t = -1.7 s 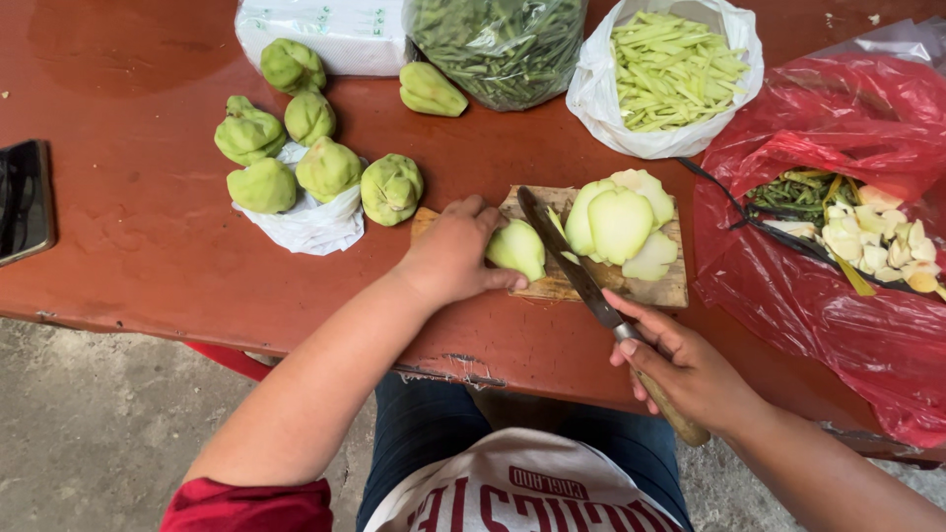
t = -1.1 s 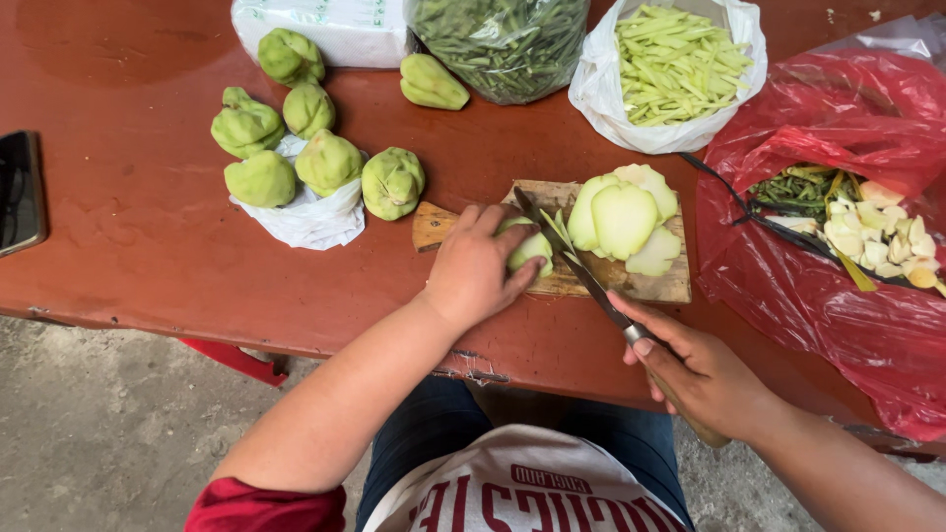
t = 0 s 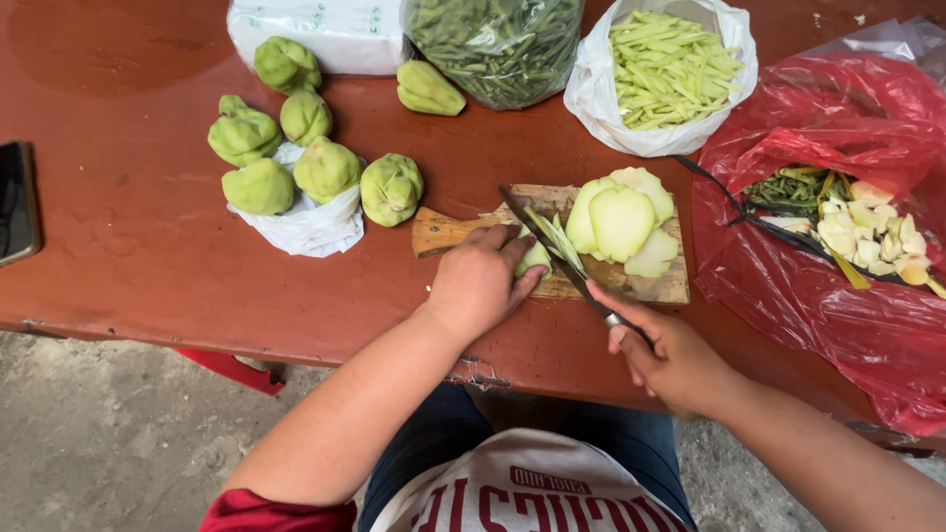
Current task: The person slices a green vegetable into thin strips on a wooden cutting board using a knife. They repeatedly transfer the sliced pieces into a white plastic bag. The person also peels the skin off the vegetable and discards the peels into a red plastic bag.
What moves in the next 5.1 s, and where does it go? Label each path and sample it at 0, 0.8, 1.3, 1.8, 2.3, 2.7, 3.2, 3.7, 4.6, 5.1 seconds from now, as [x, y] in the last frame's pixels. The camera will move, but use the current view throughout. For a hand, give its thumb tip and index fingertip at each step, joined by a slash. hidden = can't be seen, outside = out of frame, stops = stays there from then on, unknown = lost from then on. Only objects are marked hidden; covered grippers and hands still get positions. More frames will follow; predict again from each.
wooden-handled knife: [594, 299] [596, 300] [614, 310] [614, 328] [599, 308] [594, 317] [597, 318] [586, 295] [587, 310] [573, 300]
left hand: [539, 270]/[529, 239] [538, 271]/[524, 241] [538, 273]/[517, 237] [536, 276]/[517, 242] [537, 275]/[517, 246] [537, 277]/[517, 247] [536, 280]/[516, 251] [534, 281]/[513, 252] stops
right hand: [625, 350]/[594, 285] [620, 348]/[599, 286] [631, 345]/[611, 288] [642, 372]/[609, 304] [617, 342]/[599, 289] [613, 358]/[593, 302] [627, 364]/[595, 297] [604, 328]/[582, 275] [615, 358]/[589, 292] [596, 336]/[567, 281]

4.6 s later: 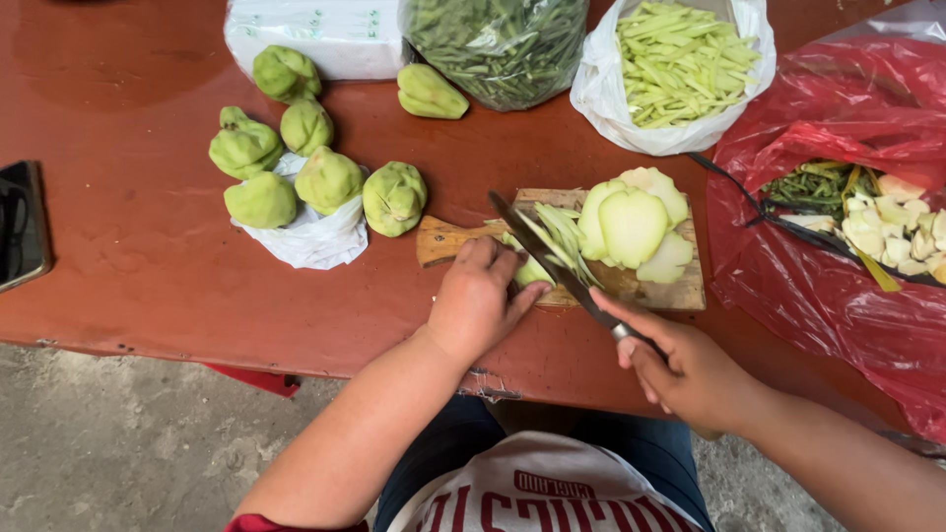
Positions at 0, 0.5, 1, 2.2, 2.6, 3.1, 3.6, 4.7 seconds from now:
wooden-handled knife: [599, 312] [584, 302] [600, 321] [598, 302] [600, 321] [600, 310] [582, 313] [579, 304]
left hand: [540, 288]/[520, 260] [539, 290]/[519, 260] [540, 290]/[517, 263] [525, 276]/[517, 261] [525, 276]/[516, 264] [521, 275]/[520, 263] stops
right hand: [629, 361]/[600, 293] [608, 339]/[578, 282] [624, 363]/[597, 300] [629, 345]/[598, 284] [630, 366]/[593, 301] [631, 354]/[595, 291] [608, 350]/[578, 294] [605, 336]/[575, 285]

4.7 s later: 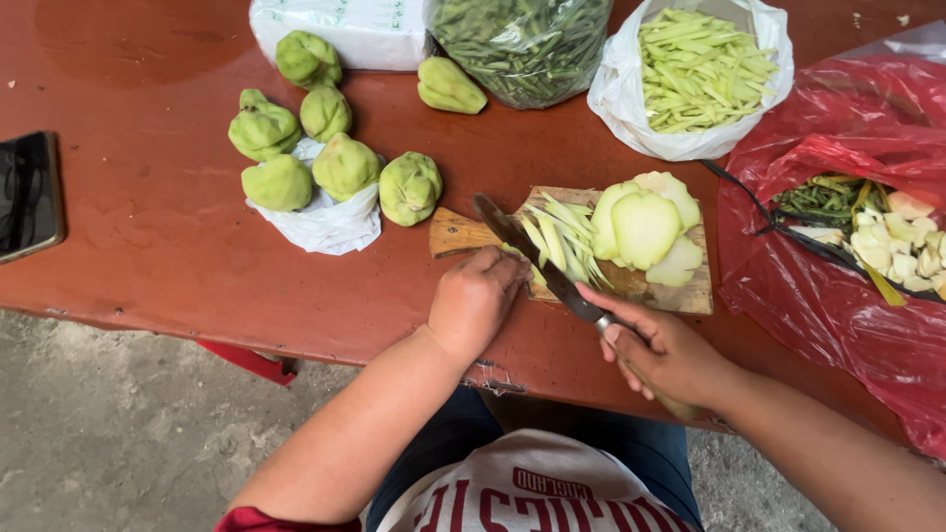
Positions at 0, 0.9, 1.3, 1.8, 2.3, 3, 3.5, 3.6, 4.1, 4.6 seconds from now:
wooden-handled knife: [584, 306] [599, 318] [580, 307] [610, 305] [622, 299] [651, 287] [653, 291] [653, 291] [658, 290] [649, 289]
left hand: [522, 272]/[519, 269] [520, 274]/[521, 267] [519, 276]/[521, 270] [522, 272]/[537, 254] [507, 282]/[513, 264] [501, 289]/[509, 264] [491, 286]/[505, 273] [497, 279]/[505, 262] [495, 284]/[497, 268] [533, 257]/[541, 234]
right hand: [608, 339]/[580, 287] [621, 357]/[592, 299] [604, 341]/[579, 292] [639, 347]/[605, 284] [647, 337]/[621, 279] [677, 327]/[655, 270] [677, 330]/[658, 274] [677, 331]/[657, 276] [681, 333]/[661, 277] [671, 329]/[651, 275]

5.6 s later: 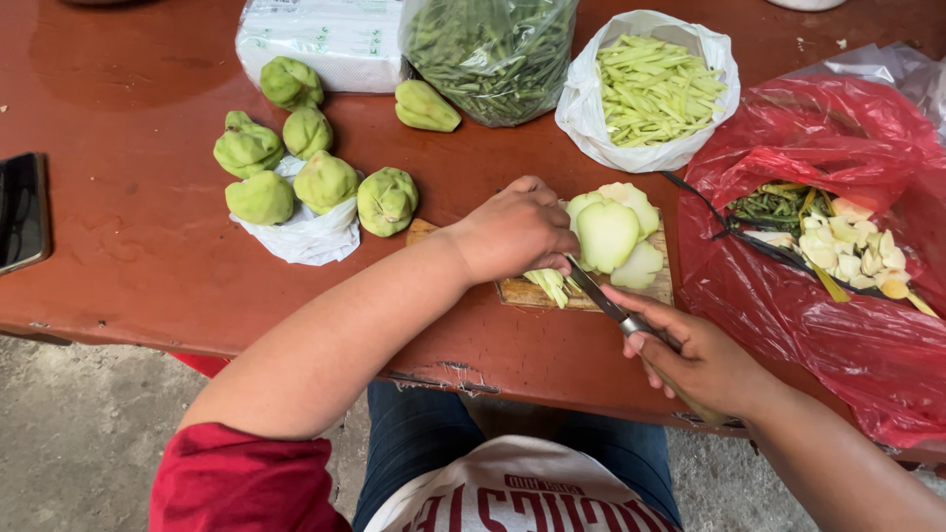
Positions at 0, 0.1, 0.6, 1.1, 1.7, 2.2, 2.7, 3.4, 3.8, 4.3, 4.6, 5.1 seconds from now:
wooden-handled knife: [610, 306] [611, 306] [617, 302] [618, 301] [653, 301] [668, 275] [641, 197] [657, 165] [671, 152] [713, 140] [732, 135] [734, 136]
handful of chayote strips: [547, 273] [547, 273] [549, 271] [551, 271] [547, 263] [542, 270] [543, 277] [548, 290] [537, 279] [560, 169] [647, 64] [624, 85]
left hand: [560, 273]/[566, 255] [562, 271]/[568, 255] [570, 267]/[575, 252] [572, 263]/[579, 248] [551, 222]/[560, 211] [536, 312]/[558, 231] [542, 306]/[554, 262] [529, 302]/[545, 281] [527, 294]/[546, 267] [557, 183]/[559, 163] [645, 75]/[644, 46] [637, 76]/[617, 57]
right hand: [631, 345]/[606, 289] [631, 343]/[609, 291] [634, 341]/[614, 287] [639, 343]/[615, 285] [670, 340]/[656, 288] [686, 320]/[678, 262] [655, 235]/[647, 184] [670, 204]/[669, 156] [685, 194]/[685, 145] [723, 176]/[728, 124] [738, 173]/[750, 123] [737, 175]/[750, 126]

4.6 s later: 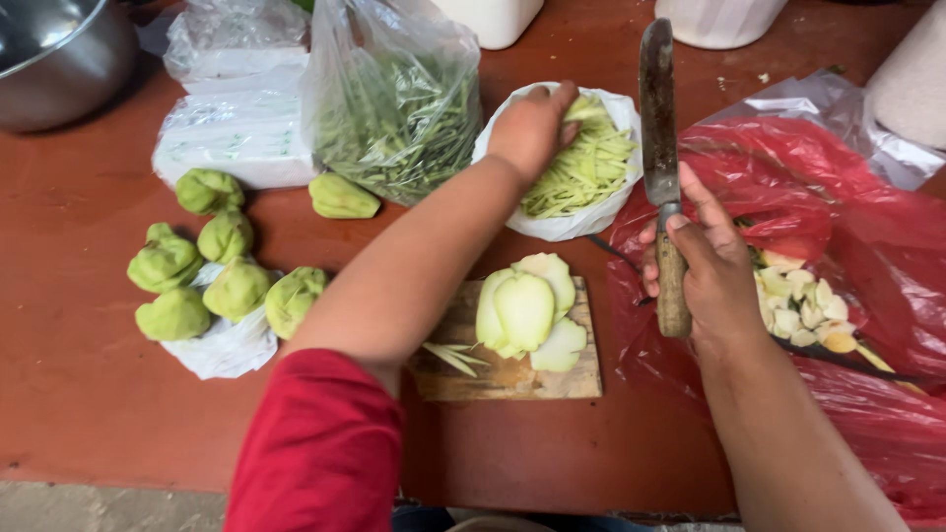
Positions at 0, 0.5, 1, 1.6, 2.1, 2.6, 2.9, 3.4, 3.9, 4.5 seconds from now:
handful of chayote strips: [581, 112] [567, 131] hidden hidden hidden hidden hidden hidden hidden hidden
few thin chayote strips: [452, 356] [452, 356] [452, 356] [452, 356] [452, 356] [452, 356] [469, 359] [472, 348] [474, 335] [467, 265]
left hand: [578, 125]/[574, 98] [575, 124]/[555, 107] [573, 129]/[588, 117] [592, 113]/[615, 85] [601, 141]/[647, 98] [484, 295]/[498, 277] [455, 352]/[472, 337] [460, 348]/[466, 338] [459, 339]/[459, 323] [453, 282]/[450, 269]
right hand: [672, 221]/[679, 167] [671, 223]/[680, 170] [676, 217]/[684, 166] [682, 219]/[692, 167] [688, 215]/[699, 162] [683, 211]/[690, 157] [669, 211]/[676, 159] [668, 214]/[673, 160] [666, 214]/[670, 162] [674, 212]/[684, 162]

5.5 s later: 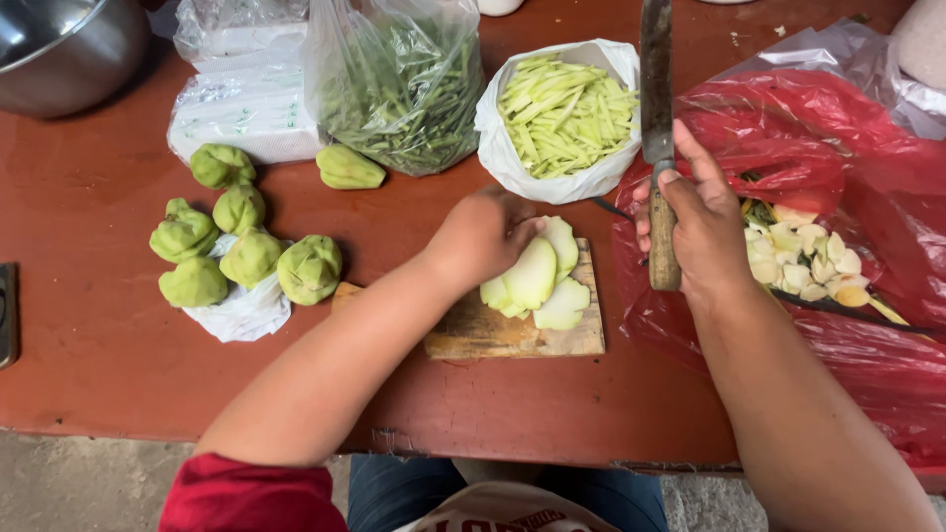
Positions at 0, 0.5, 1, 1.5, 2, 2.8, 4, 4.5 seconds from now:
wooden-handled knife: [658, 140] [657, 139] [653, 141] [652, 144] [589, 192] [603, 212] [549, 256] [536, 275]
stack of broad chayote slices: [526, 272] [514, 256] [515, 256] [470, 245] [512, 254] [515, 257] [500, 244] [486, 237]
left hand: [548, 222]/[537, 210] [516, 280]/[499, 220] [528, 286]/[509, 228] [452, 217]/[505, 208] [522, 240]/[528, 203] [533, 259]/[536, 227] [522, 258]/[520, 235] [512, 252]/[503, 223]
right hand: [663, 175]/[674, 124] [663, 174]/[673, 123] [660, 175]/[670, 125] [658, 177]/[667, 124] [576, 252]/[586, 207] [579, 273]/[588, 234] [581, 289]/[568, 235] [568, 302]/[563, 238]

